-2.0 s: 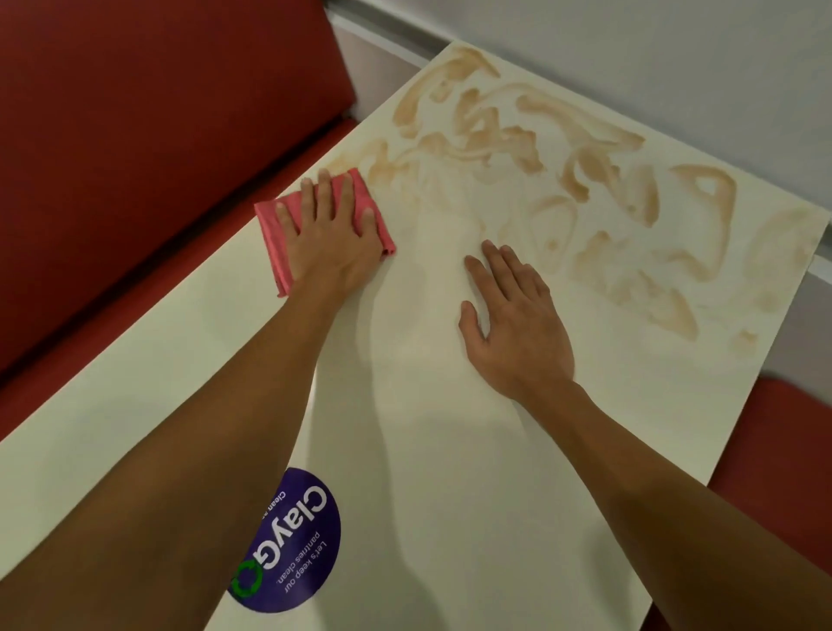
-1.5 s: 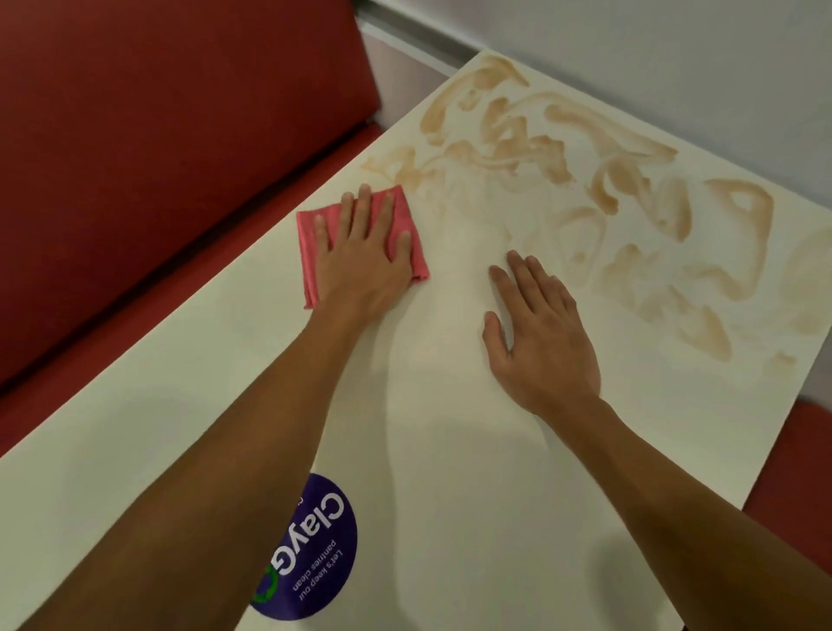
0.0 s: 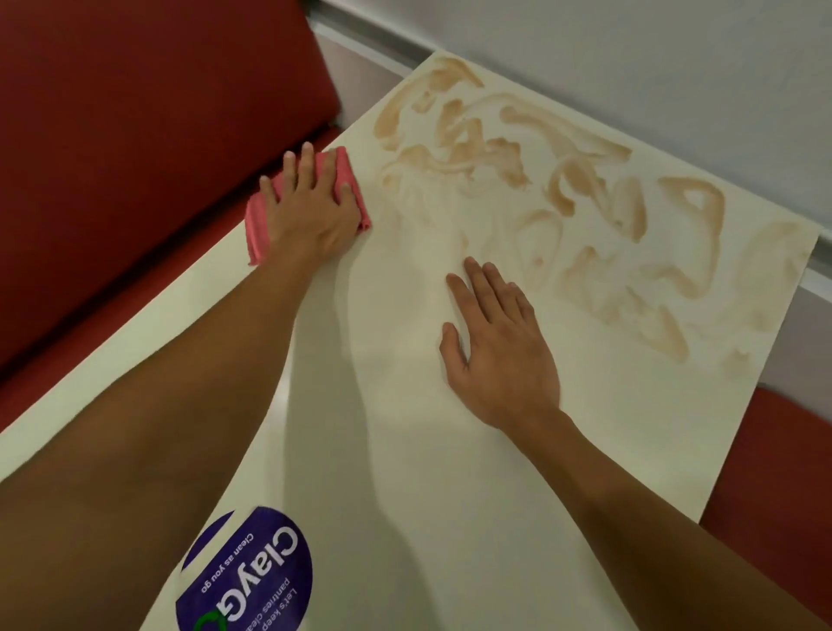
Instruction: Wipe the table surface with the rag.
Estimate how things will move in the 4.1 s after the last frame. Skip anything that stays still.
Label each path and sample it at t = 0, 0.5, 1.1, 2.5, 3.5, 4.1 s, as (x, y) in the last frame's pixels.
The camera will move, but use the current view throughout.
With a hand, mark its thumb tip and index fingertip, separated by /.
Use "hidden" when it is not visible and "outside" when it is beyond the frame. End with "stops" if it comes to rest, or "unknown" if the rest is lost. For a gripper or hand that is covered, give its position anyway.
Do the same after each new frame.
pink folded rag: (307, 204) (332, 224) (346, 309) (385, 339) (343, 241) (376, 227)
left hand: (342, 181)/(322, 148) (377, 203)/(361, 166) (397, 299)/(388, 247) (431, 333)/(430, 281) (383, 218)/(364, 179) (420, 214)/(409, 174)
right hand: (453, 322)/(462, 271) (453, 324)/(463, 272) (485, 319)/(494, 268) (532, 363)/(537, 319) (508, 341)/(510, 297) (508, 340)/(510, 297)

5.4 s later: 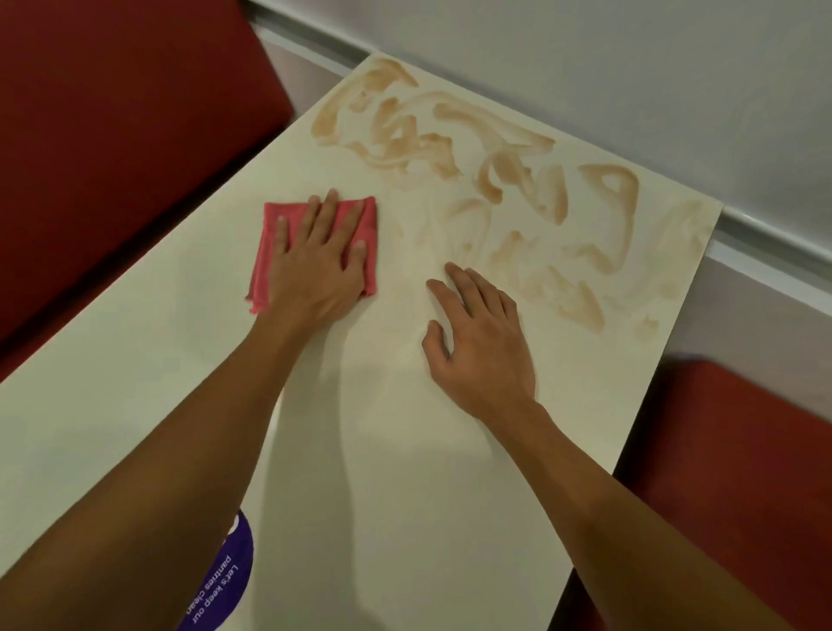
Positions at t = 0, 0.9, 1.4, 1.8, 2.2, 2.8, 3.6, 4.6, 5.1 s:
pink folded rag: (316, 251) (311, 261) (318, 275) (321, 304) (345, 314) (352, 269) (368, 241) (356, 251) (350, 241)
left hand: (361, 239)/(354, 197) (356, 248)/(353, 205) (361, 259)/(353, 217) (364, 294)/(361, 248) (391, 311)/(393, 263) (405, 253)/(390, 211) (418, 225)/(402, 187) (404, 246)/(404, 203) (396, 229)/(388, 191)
right hand: (439, 322)/(440, 282) (439, 321)/(442, 281) (500, 343)/(508, 299) stops

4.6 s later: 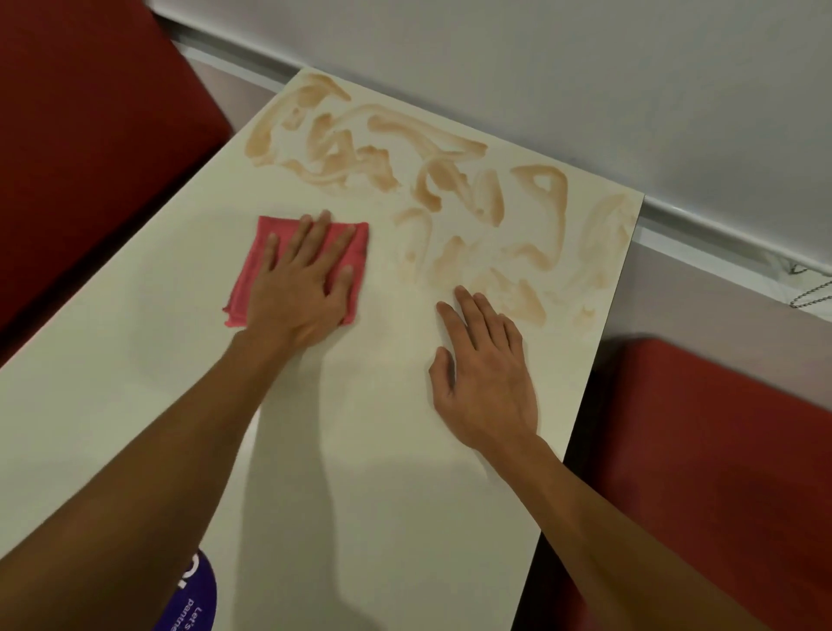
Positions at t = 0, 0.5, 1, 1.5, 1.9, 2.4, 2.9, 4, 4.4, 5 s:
pink folded rag: (299, 272) (293, 262) (317, 263) (347, 257) (351, 257) (336, 277) (334, 282) (375, 335) (373, 330) (365, 273)
left hand: (347, 263)/(343, 220) (338, 246)/(327, 208) (368, 245)/(351, 207) (397, 242)/(385, 203) (402, 247)/(396, 206) (385, 270)/(381, 228) (381, 268)/(371, 227) (427, 334)/(429, 286) (424, 328)/(424, 281) (416, 260)/(402, 220)
right hand: (447, 350)/(452, 302) (446, 349)/(450, 301) (448, 351)/(452, 303) (448, 351)/(453, 304) (448, 349)/(453, 304) (448, 349)/(454, 303) (447, 349)/(452, 303) (524, 362)/(532, 322) stops

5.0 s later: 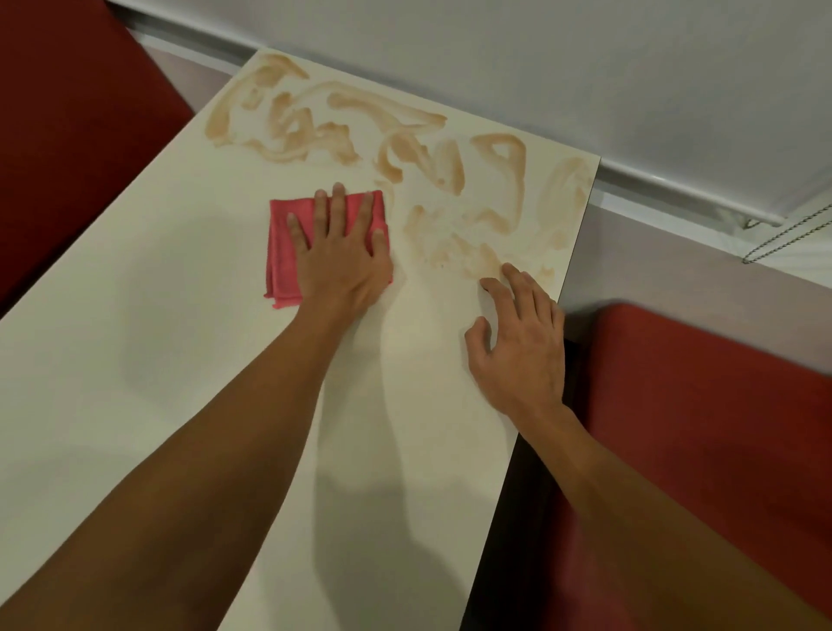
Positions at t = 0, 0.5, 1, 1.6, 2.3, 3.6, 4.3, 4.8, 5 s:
pink folded rag: (328, 245) (350, 247) (320, 245) (370, 238) (359, 245) (482, 305) (515, 259) (512, 288) (510, 298)
left hand: (376, 228)/(362, 191) (395, 235)/(391, 196) (364, 236)/(361, 197) (419, 226)/(413, 188) (411, 237)/(403, 197) (500, 296)/(489, 248) (391, 215)/(383, 189) stops
right hand: (484, 320)/(491, 282) (485, 320)/(492, 280) (484, 318)/(493, 277) (486, 320)/(492, 280) (485, 319)/(492, 279) (581, 292)/(597, 258) (482, 240)/(531, 211) (483, 273)/(526, 241) (479, 279)/(532, 248)

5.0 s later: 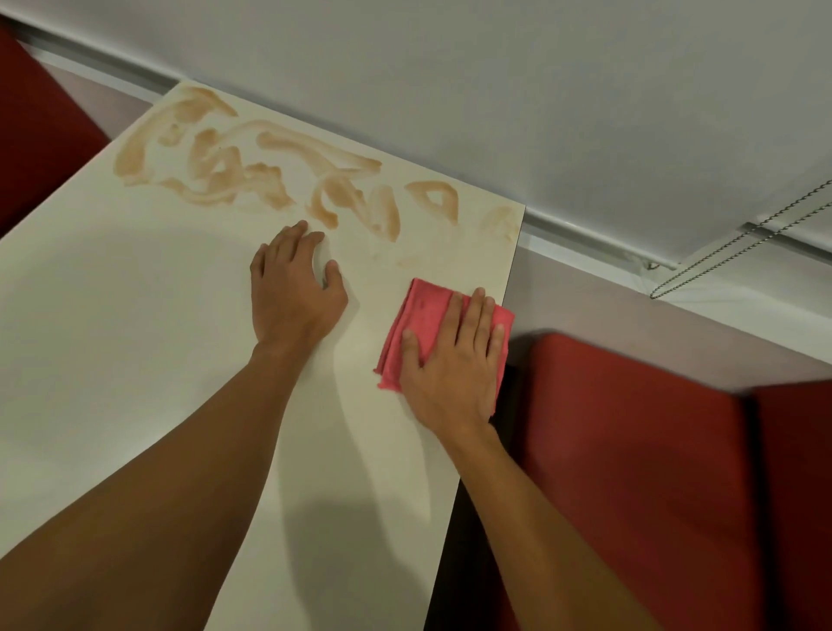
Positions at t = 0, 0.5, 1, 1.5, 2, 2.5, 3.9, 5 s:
pink folded rag: (447, 346) (483, 245) (470, 294) (483, 267) (482, 274) (488, 246) (472, 246) (464, 266)
right hand: (416, 330)/(466, 297) (471, 234)/(497, 211) (439, 257)/(498, 246) (462, 241)/(491, 214) (462, 249)/(492, 222) (471, 223)/(513, 203) (435, 220)/(458, 192) (427, 243)/(450, 209)

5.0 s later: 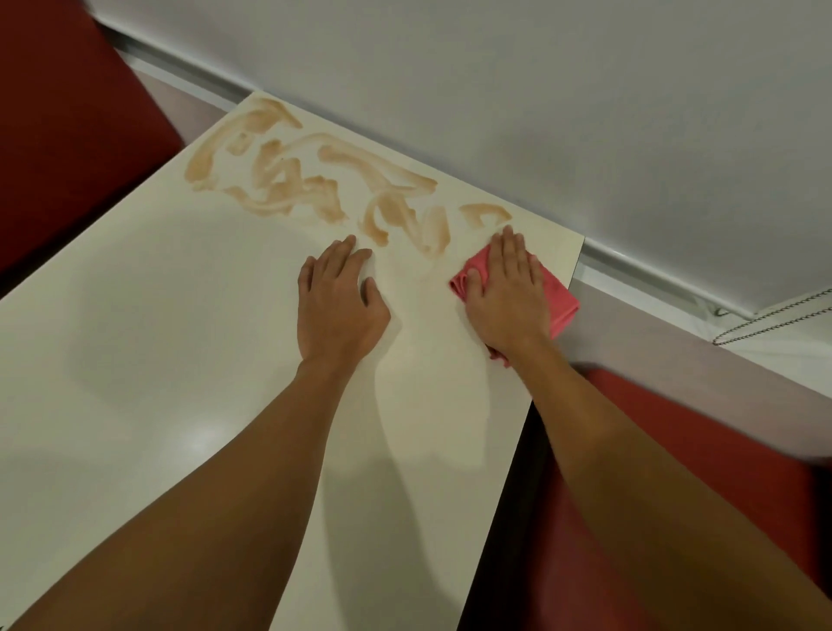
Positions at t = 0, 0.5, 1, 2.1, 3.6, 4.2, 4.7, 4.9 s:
pink folded rag: (514, 297) (483, 286) (457, 289) (528, 270) (464, 268) (489, 262) (466, 270) (437, 307)
left hand: (364, 284)/(362, 252) (362, 281)/(357, 251) (356, 285)/(358, 255) (362, 277)/(357, 248) (355, 279)/(356, 249) (351, 278)/(352, 250) (323, 287)/(327, 261) (325, 289)/(329, 262)
right hand: (477, 269)/(504, 236) (443, 251)/(486, 228) (418, 273)/(439, 234) (496, 247)/(514, 215) (427, 258)/(429, 218) (452, 241)/(458, 205) (425, 242)/(454, 210) (395, 314)/(403, 263)

